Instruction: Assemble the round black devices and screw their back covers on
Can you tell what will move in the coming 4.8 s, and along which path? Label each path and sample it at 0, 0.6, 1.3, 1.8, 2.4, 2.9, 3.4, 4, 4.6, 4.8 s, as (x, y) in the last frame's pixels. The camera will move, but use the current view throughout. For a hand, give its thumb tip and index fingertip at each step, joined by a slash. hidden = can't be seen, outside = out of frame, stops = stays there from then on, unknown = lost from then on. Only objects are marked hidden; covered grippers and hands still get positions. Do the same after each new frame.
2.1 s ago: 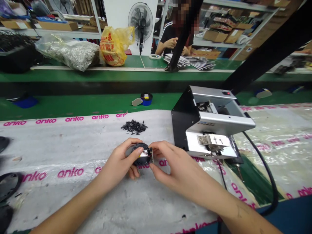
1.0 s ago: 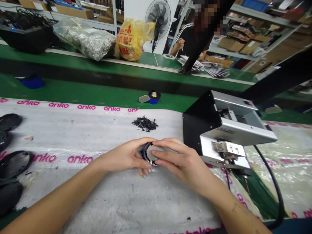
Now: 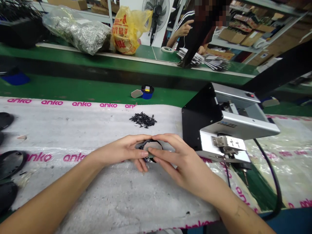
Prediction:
round black and blue device housing: (149, 151) (148, 150) (145, 151) (146, 152) (149, 153) (156, 164) (157, 164) (153, 169) (150, 167) (149, 165)
round grey-backed circuit board: (153, 150) (149, 150) (146, 150) (149, 151) (152, 151) (158, 162) (159, 162) hidden hidden hidden
round black back cover: (10, 164) (10, 164) (10, 164) (12, 163) (215, 172) (190, 174) (178, 166) (160, 163) stops
left hand: (152, 156)/(159, 140) (155, 148)/(158, 139) (155, 151)/(158, 143) unknown
right hand: (158, 158)/(147, 151) (156, 156)/(148, 146) (155, 153)/(149, 143) outside (194, 171)/(198, 172) (208, 205)/(197, 159) (171, 179)/(182, 163) (161, 186)/(148, 152) (161, 182)/(146, 153) (162, 177)/(147, 150)

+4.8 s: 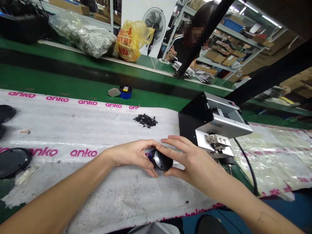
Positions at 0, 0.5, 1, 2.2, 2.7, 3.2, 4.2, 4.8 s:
round black and blue device housing: (156, 158) (160, 157) (158, 157) (162, 160) (162, 160) (160, 159) (163, 162) (165, 162)
round black back cover: (163, 159) (160, 156) (158, 157) (164, 159) (164, 159) (160, 159) (170, 164) (171, 163)
black electric screwdriver: (228, 155) (228, 155) outside outside outside (210, 109) hidden outside
left hand: (162, 167)/(166, 153) (174, 154)/(162, 148) (172, 154)/(160, 147) (173, 156)/(170, 156) (173, 156)/(170, 156) (171, 156)/(167, 145) (172, 179)/(174, 152) (175, 180)/(176, 155)
right hand: (166, 170)/(154, 144) (260, 140)/(250, 133) outside/(300, 128) (293, 176)/(238, 133) (300, 190)/(240, 143) (251, 166)/(211, 129) unknown

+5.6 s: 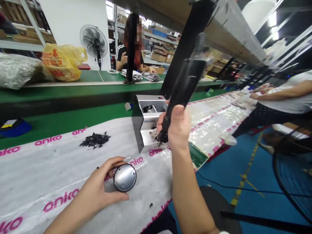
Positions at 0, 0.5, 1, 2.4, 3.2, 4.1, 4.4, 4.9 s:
round black and blue device housing: (120, 179) (121, 178) (121, 180) (120, 181) (119, 183) (82, 115) (69, 120) (69, 120)
round black back cover: (125, 177) (126, 177) (126, 178) (125, 181) (124, 182) (81, 111) (67, 116) (67, 116)
black electric screwdriver: (182, 94) (207, 91) (202, 106) (160, 107) (217, 91) (168, 121) (167, 120) (171, 126)
round black and blue device housing: (133, 106) (133, 106) (133, 106) (133, 106) (133, 106) (133, 106) (133, 106) (127, 166)
left hand: (128, 191)/(126, 161) (127, 193)/(127, 166) (124, 196)/(129, 165) (127, 201)/(127, 174) (130, 209)/(130, 167) (88, 109)/(82, 105) (120, 105)/(115, 100) (133, 176)/(128, 151)
right hand: (183, 103)/(169, 104) (196, 107)/(181, 107) (185, 118)/(175, 108) (118, 169)/(113, 141) (202, 96)/(200, 95) (168, 135)/(169, 118) (169, 136)/(169, 119) (167, 130)/(169, 120)

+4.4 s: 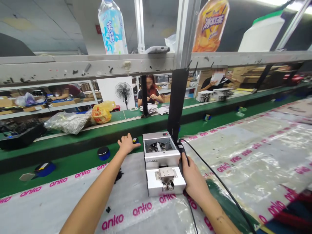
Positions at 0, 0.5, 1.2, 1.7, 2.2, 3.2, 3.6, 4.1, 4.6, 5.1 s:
black electric screwdriver: (182, 155) (187, 163) (192, 191) stops
round black and blue device housing: (135, 141) (129, 212) (120, 211) (114, 211) (114, 211) (114, 211) (114, 211) (114, 211) (114, 211) (116, 213)
round grey-backed circuit board: hidden hidden hidden (130, 197) (119, 216) (125, 206) (122, 204) (122, 201) (128, 198) (138, 204)
left hand: (135, 141)/(131, 137) (136, 227)/(135, 192) (110, 187)/(116, 185) (108, 196)/(109, 200) (105, 194)/(105, 196) (104, 196)/(106, 197) (106, 198)/(108, 201) (105, 198)/(107, 200) (107, 198)/(110, 201) (121, 229)/(122, 188)
right hand: (187, 176)/(183, 154) (182, 168)/(184, 155) (112, 223)/(110, 224) (121, 195)/(120, 197) (115, 213)/(107, 219) (124, 206)/(109, 211) (115, 207)/(107, 212) (115, 204)/(108, 208) (120, 202)/(107, 198) (121, 211)/(106, 198)

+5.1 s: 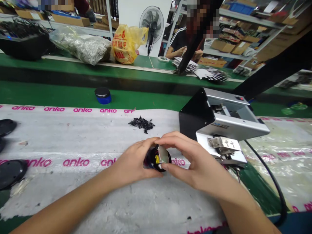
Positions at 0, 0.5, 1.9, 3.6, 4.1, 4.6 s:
round black and blue device housing: (155, 159) (148, 150) (146, 151) (146, 152) (140, 152) (139, 158)
round grey-backed circuit board: (163, 155) (162, 151) (147, 149) (148, 151) (143, 153) (144, 151)
round black back cover: (10, 174) (10, 174) (10, 174) (10, 174) (1, 187) (134, 162)
left hand: (162, 175)/(161, 139) (154, 159)/(150, 138) (145, 153)/(150, 140) (155, 150)/(156, 142) (146, 156)/(148, 149) (150, 151)/(150, 143)
right hand: (167, 161)/(154, 145) (158, 160)/(162, 146) (151, 157)/(143, 148) (153, 156)/(149, 142) outside unknown

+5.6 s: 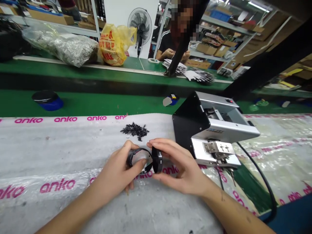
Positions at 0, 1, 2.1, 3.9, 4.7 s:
black electric screwdriver: (230, 168) (230, 168) hidden (225, 140) hidden
round black and blue device housing: (140, 161) (135, 165) hidden (155, 178) (154, 181)
round black back cover: (157, 160) (142, 160) hidden (153, 177) (157, 179)
left hand: (149, 158)/(142, 154) (139, 165)/(146, 149) unknown
right hand: (154, 176)/(150, 147) (140, 175)/(130, 149) unknown

